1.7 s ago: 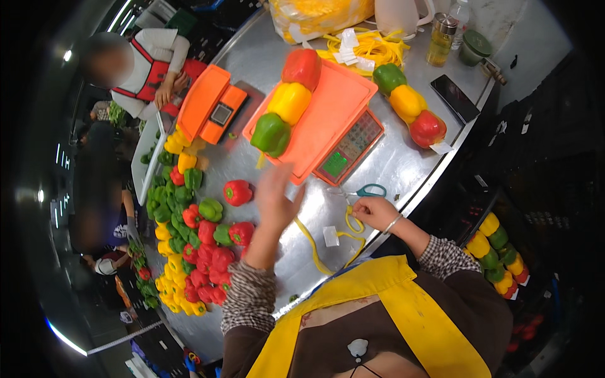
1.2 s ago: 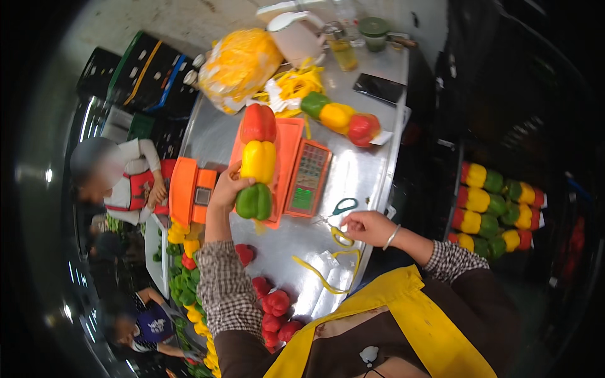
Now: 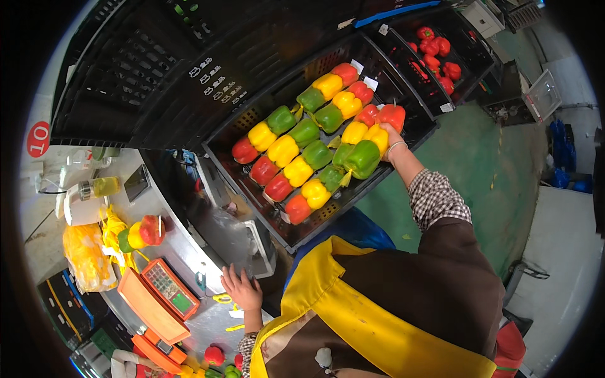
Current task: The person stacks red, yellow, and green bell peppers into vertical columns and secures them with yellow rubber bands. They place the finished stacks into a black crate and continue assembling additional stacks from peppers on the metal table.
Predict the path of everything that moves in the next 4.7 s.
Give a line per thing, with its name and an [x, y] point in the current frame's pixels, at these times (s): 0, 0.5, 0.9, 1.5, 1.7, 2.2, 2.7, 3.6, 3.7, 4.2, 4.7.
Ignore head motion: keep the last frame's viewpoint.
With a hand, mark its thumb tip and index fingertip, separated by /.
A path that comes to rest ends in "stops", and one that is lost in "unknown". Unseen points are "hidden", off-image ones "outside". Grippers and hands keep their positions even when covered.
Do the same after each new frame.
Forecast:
red-yellow-green pepper stack: [138, 234] [138, 234] [138, 234] [138, 234] [138, 234] [138, 234] [139, 238] [249, 200] [272, 167] [327, 101] [320, 102]
right hand: [379, 123]/[372, 127] [380, 128]/[376, 132] [380, 125]/[373, 131] [348, 166]/[337, 149] [350, 169]/[339, 151] [306, 137]/[308, 130] [151, 237]/[135, 215] [268, 204]/[243, 191] [287, 177]/[265, 160] [341, 118]/[325, 87] [338, 110]/[306, 93]

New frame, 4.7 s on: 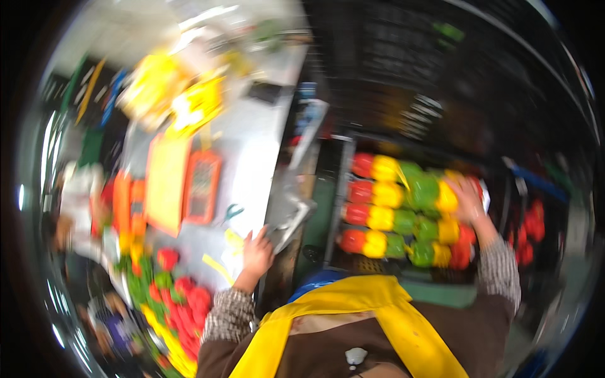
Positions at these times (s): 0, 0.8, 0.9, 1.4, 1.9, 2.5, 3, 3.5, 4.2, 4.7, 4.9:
red-yellow-green pepper stack: [446, 195] [166, 176] [168, 172] [159, 181] [158, 183] [162, 199] [428, 222] [460, 181] hidden hidden hidden
left hand: [272, 253]/[270, 249] [243, 282]/[229, 274] [239, 307]/[224, 303] [252, 314]/[235, 311] [253, 299]/[232, 298] [252, 297]/[236, 296] [271, 282]/[252, 278] [323, 306]/[306, 299] [330, 319]/[329, 316] [342, 332]/[347, 328] [344, 333]/[349, 331]
right hand: [448, 210]/[444, 178] [174, 171]/[152, 177] [176, 169]/[155, 174] [167, 167]/[138, 169] [169, 175]/[141, 178] [171, 196]/[150, 192] [430, 230]/[426, 204] [461, 187]/[462, 165] [312, 284]/[300, 284] [285, 314]/[278, 320] [283, 321]/[277, 325]

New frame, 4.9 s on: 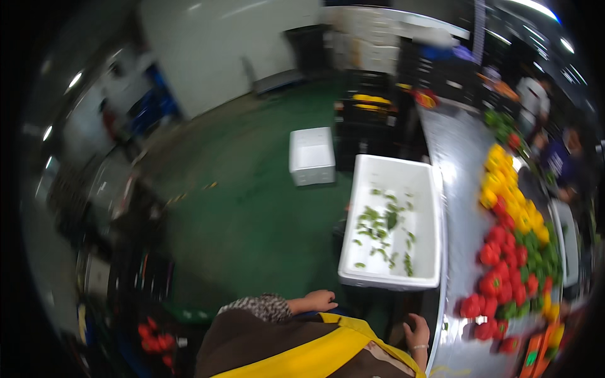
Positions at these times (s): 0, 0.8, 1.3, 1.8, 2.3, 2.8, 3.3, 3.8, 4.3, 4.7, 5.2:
red bell pepper: [487, 326] [487, 326] [487, 326] [487, 326] [486, 333] outside outside stops
green bell pepper: [523, 303] [523, 303] [523, 303] [523, 303] [523, 303] [523, 303] [523, 303] [523, 303] [519, 308] [515, 313] [514, 315]
left hand: [336, 305]/[330, 301] [384, 314]/[372, 314] [380, 317]/[374, 315] [390, 308]/[386, 305] [434, 302]/[431, 299] [452, 260]/[451, 256] [447, 248]/[451, 238] [446, 252]/[449, 241] [477, 220]/[481, 206] [478, 180]/[471, 165] [482, 181]/[473, 165]
right hand: [403, 327]/[409, 317] outside outside [445, 367]/[455, 368] [485, 333]/[490, 332] outside unknown

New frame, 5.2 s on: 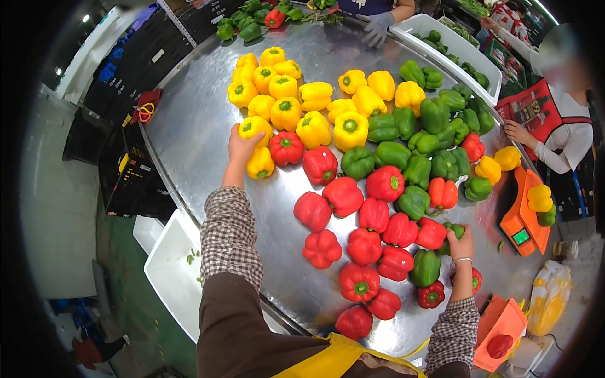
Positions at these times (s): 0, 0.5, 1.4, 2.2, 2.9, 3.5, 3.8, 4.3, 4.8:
yellow bell pepper: [255, 131] [237, 154] [514, 341] [509, 350] stops
green bell pepper: [392, 154] [392, 154] hidden [395, 153] [424, 147] [477, 370] [492, 354] [489, 360] [489, 360]
left hand: [262, 133]/[238, 124] [230, 149]/[233, 146] [434, 321]/[453, 297] [400, 182]/[405, 154] [415, 157]/[431, 124] [455, 363]/[491, 354] [449, 348]/[480, 338] [412, 318]/[436, 302] [411, 331]/[434, 320]
right hand: [448, 230]/[460, 225] [446, 225]/[461, 218] [501, 344]/[520, 340] [504, 366]/[511, 365] [429, 371]/[436, 366] [464, 366]/[490, 356] [479, 344]/[500, 351] outside outside

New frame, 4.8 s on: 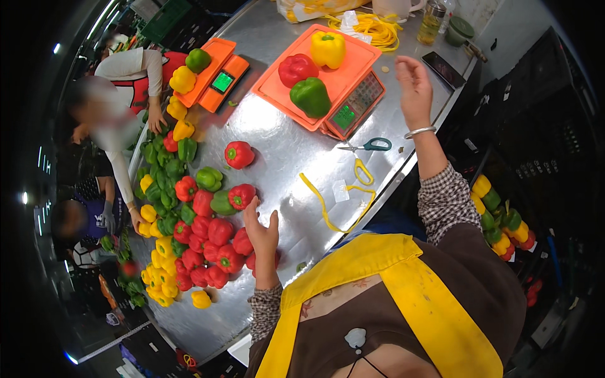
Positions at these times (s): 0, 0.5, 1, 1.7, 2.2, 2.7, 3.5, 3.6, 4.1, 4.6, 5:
green bell pepper: [310, 97] [308, 95] [286, 187] [284, 198] stops
green bell pepper: [209, 179] [209, 179] [209, 179] [216, 152] [302, 103] [305, 103] [298, 99] [291, 106] [281, 162] [303, 158] [303, 158]
long green bell pepper: [223, 202] [223, 202] [223, 202] [223, 202] [223, 202] [223, 202] [223, 202] [223, 202] [219, 192] [290, 105] [289, 103]
left hand: [275, 214]/[256, 197] [267, 222]/[250, 211] [207, 208]/[194, 205] [233, 163]/[207, 144] [295, 158]/[266, 132] [275, 227]/[247, 213] [249, 246]/[223, 240] [241, 242]/[215, 235] [222, 199]/[213, 183] [307, 114]/[277, 96] [292, 137]/[247, 115]
right hand: [393, 66]/[394, 60] [307, 109]/[312, 72] [296, 200]/[284, 171] [288, 182]/[283, 150] [297, 121]/[312, 82] [407, 73]/[420, 61] [296, 114]/[300, 78] [286, 126]/[290, 88] [280, 179]/[279, 147] [315, 159]/[321, 137] [346, 189]/[346, 173]

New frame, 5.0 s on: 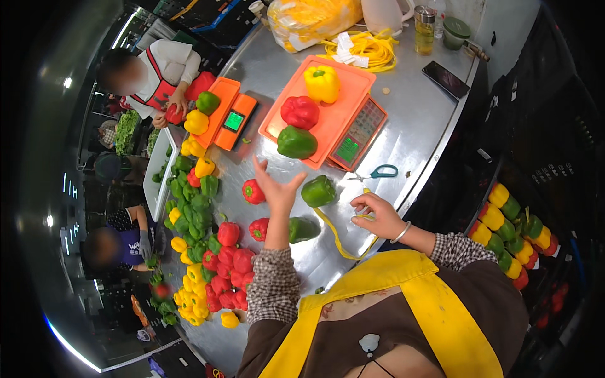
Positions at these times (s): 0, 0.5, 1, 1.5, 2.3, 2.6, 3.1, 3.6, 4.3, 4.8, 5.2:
long green bell pepper: [297, 143] [297, 143] [297, 143] [304, 136] [245, 220] [243, 226] stops
dark green bell pepper: [207, 273] [207, 273] [207, 273] [207, 273] [207, 273] [206, 271] [204, 267] [260, 172] [308, 141] [308, 141] [316, 134]
left hand: [301, 174]/[257, 157] [284, 236]/[248, 231] [288, 249]/[253, 247] [233, 282]/[213, 288] [218, 223]/[199, 216] [208, 257]/[195, 255] [212, 272]/[199, 262] [265, 187]/[251, 159] [245, 208]/[222, 193] [232, 264]/[216, 260] [212, 254]/[195, 259]
right hand: [354, 221]/[353, 205] [341, 223]/[339, 210] [311, 172]/[307, 149] [313, 146]/[310, 118] [259, 223]/[246, 208] [266, 218]/[255, 204] [304, 228]/[299, 217] [307, 250]/[302, 238] [341, 244]/[337, 232] [313, 207]/[307, 189] [312, 145]/[304, 114]

